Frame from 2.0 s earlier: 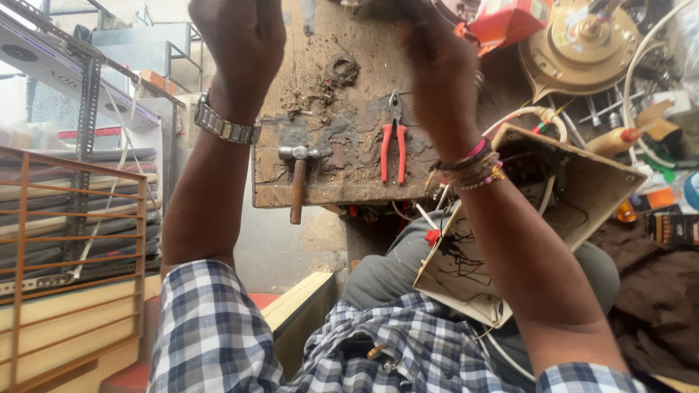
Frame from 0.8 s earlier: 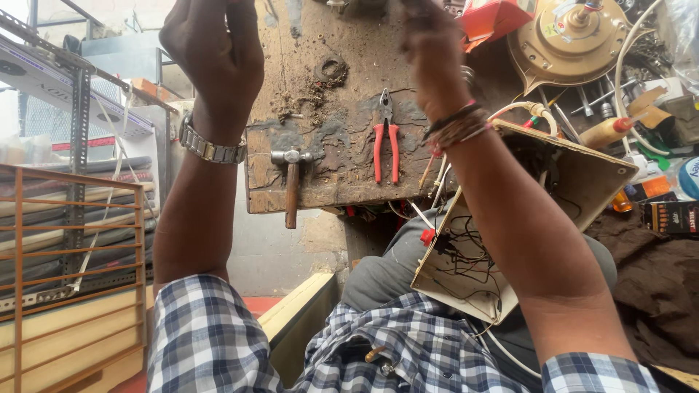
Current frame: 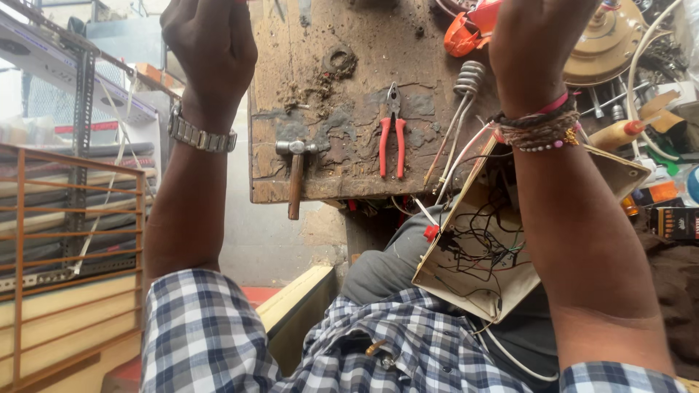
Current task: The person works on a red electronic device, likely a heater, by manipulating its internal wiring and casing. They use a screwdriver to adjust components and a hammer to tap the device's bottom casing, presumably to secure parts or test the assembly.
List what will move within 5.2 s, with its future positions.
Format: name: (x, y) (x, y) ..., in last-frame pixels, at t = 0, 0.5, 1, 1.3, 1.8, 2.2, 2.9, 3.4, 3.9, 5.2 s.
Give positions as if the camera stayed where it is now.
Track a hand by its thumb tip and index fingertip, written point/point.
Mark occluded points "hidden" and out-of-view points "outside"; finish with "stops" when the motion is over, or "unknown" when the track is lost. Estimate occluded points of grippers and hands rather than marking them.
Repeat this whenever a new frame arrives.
red plastic base cover with vent: hidden hidden (345, 34) (387, 100) (386, 110) (383, 117) stops
cream appliance housing with motor and wiring: (516, 221) (516, 221) (516, 221) (516, 221) (521, 207) (523, 215) (525, 211) (520, 212) stops
small dusty paintbrush: hidden (443, 53) (417, 147) stops
left hand: outside outside (308, 72)/(315, 59) (365, 139)/(371, 130) (348, 172)/(368, 147) (348, 3)/(350, 1) (373, 0)/(369, 1) (403, 31)/(395, 31) (398, 32)/(392, 28) (347, 37)/(340, 48)

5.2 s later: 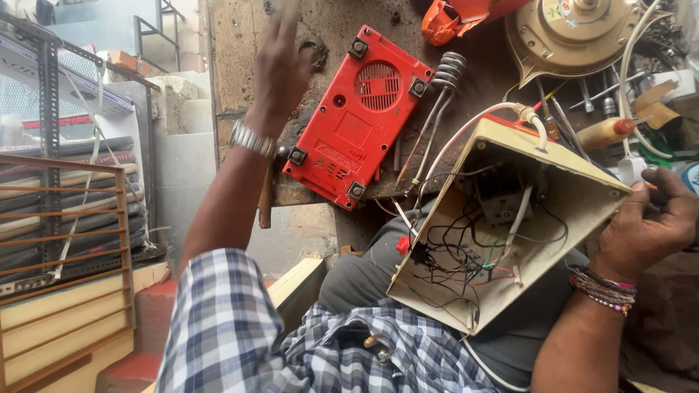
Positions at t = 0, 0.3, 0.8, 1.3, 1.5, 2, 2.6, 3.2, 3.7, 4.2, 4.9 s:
cream appliance housing with motor and wiring: (500, 224) (494, 248) (494, 248) (494, 248) (494, 248) (494, 248) (493, 228) stops
left hand: (312, 38)/(306, 49) (337, 193)/(322, 137) (323, 118)/(308, 93) (335, 99)/(326, 90) (333, 100)/(334, 93) (333, 104)/(331, 90) (332, 106)/(331, 89) (329, 107)/(330, 88) (331, 105)/(331, 88) (336, 108)/(333, 96) (337, 107)/(335, 97)
right hand: (643, 188)/(656, 175) (597, 353)/(560, 331) outside outside outside outside outside/(645, 202) outside/(640, 200) (696, 236)/(633, 202) (695, 231)/(632, 200) (677, 220)/(618, 199)

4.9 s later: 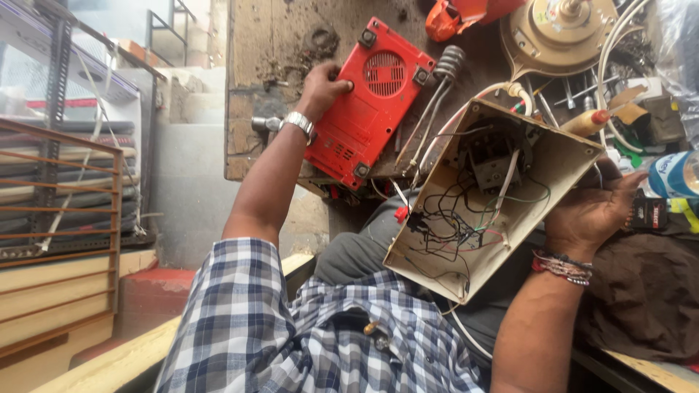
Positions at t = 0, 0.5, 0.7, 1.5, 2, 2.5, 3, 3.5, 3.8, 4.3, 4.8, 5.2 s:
red plastic base cover with vent: (368, 105) (366, 101) (366, 102) (368, 100) (368, 101) (368, 100) (368, 101) (371, 99) (367, 96) (364, 97) (362, 78) (371, 66)
left hand: (348, 81)/(346, 72) (345, 83)/(346, 72) (346, 81)/(346, 71) (347, 80)/(347, 67) (345, 81)/(349, 70) (348, 81)/(349, 67) (347, 80)/(348, 68) (324, 108)/(310, 90) (333, 181)/(348, 142) (346, 155)/(348, 128) (346, 118)/(342, 102) (360, 88)/(363, 79)
right hand: (651, 176)/(602, 160) (647, 174)/(602, 159) (649, 174)/(604, 158) (647, 174)/(602, 158) (644, 173)/(597, 152) (646, 174)/(598, 151) (646, 174)/(601, 161) (644, 171)/(602, 161) (619, 165)/(582, 141) (596, 161)/(586, 142) (584, 162)/(577, 148) (583, 162)/(577, 150)

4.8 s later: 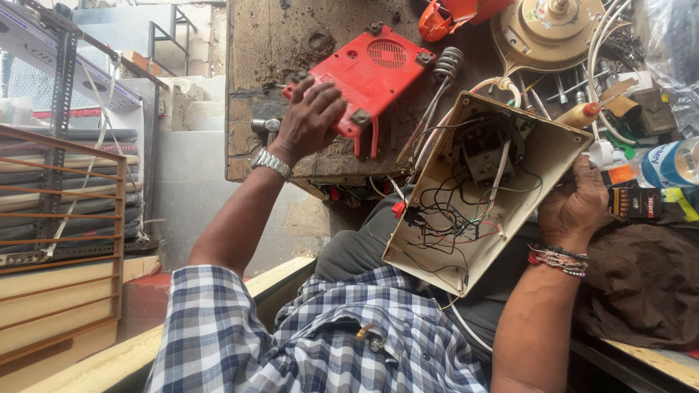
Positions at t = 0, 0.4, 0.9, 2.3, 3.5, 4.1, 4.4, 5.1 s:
red plastic base cover with vent: (363, 79) (372, 67) (404, 6) (381, 83) (405, 84) stops
left hand: (347, 119)/(343, 103) (361, 89)/(364, 80) (329, 32)/(341, 17) (340, 128)/(339, 99) (345, 153)/(337, 123) (350, 153)/(343, 123) (350, 151)/(343, 123) (354, 158)/(345, 128)
right hand: (585, 158)/(578, 145) (584, 159)/(578, 146) (586, 213)/(603, 198) (454, 262)/(459, 262) (428, 112)/(427, 105) (429, 102)/(424, 102) (428, 99)/(420, 101) (427, 93)/(417, 100)

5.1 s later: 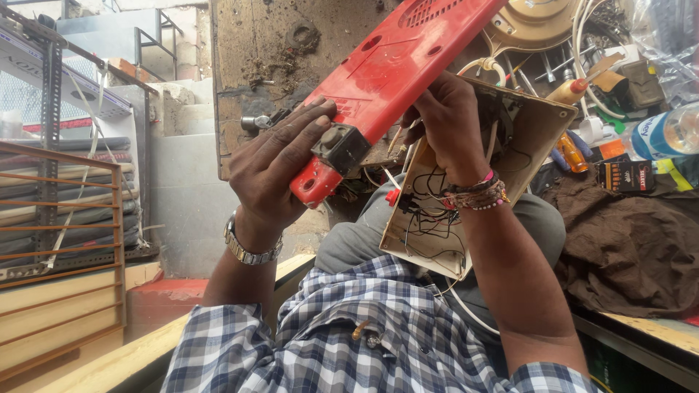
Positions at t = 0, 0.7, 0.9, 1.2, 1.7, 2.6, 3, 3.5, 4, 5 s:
red plastic base cover with vent: (390, 71) (392, 78) (390, 76) (391, 73) (395, 74) (411, 77) (400, 69) (377, 48) outside outside
cream appliance housing with motor and wiring: (472, 177) (472, 177) (472, 177) (472, 177) (472, 177) (472, 177) (472, 177) (471, 169) (457, 90) (451, 58)
left hand: (339, 150)/(327, 120) (343, 156)/(331, 126) (340, 152)/(330, 123) (340, 152)/(330, 124) (339, 156)/(326, 124) (352, 162)/(344, 131) (348, 154)/(340, 122) (337, 119)/(326, 89) (358, 4)/outside (329, 8)/outside
right hand: (409, 80)/(400, 88) (402, 90)/(398, 88) (408, 92)/(403, 92) (414, 82)/(396, 95) (420, 80)/(409, 95) (416, 92)/(409, 76) (520, 162)/(560, 143) (492, 210)/(506, 184) (499, 116)/(518, 91) (425, 43)/(419, 38)

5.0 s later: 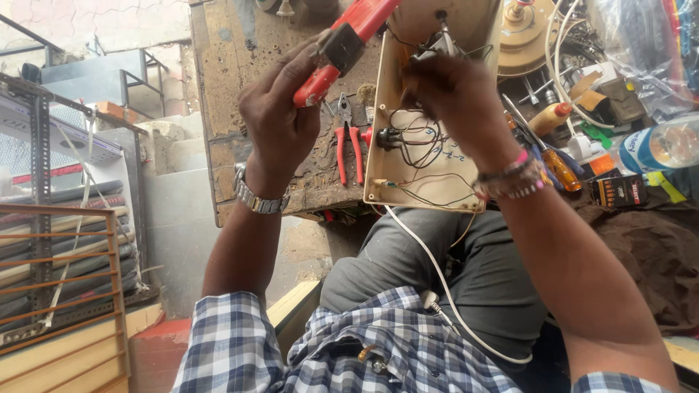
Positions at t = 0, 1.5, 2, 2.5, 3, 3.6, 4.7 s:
red plastic base cover with vent: (363, 20) (397, 11) (404, 10) (406, 49) (421, 94) (416, 90) (418, 78)
left hand: (316, 68)/(321, 39) (348, 76)/(352, 38) (353, 78)/(349, 40) (385, 115)/(388, 84) (419, 184)/(437, 138) (401, 188)/(444, 109) (428, 178)/(438, 109)
right hand: (409, 86)/(403, 81) (402, 49)/(397, 46) (409, 44)/(402, 36) (437, 114)/(430, 96) (546, 129)/(558, 101) (500, 182)/(518, 147) (445, 210)/(444, 200)

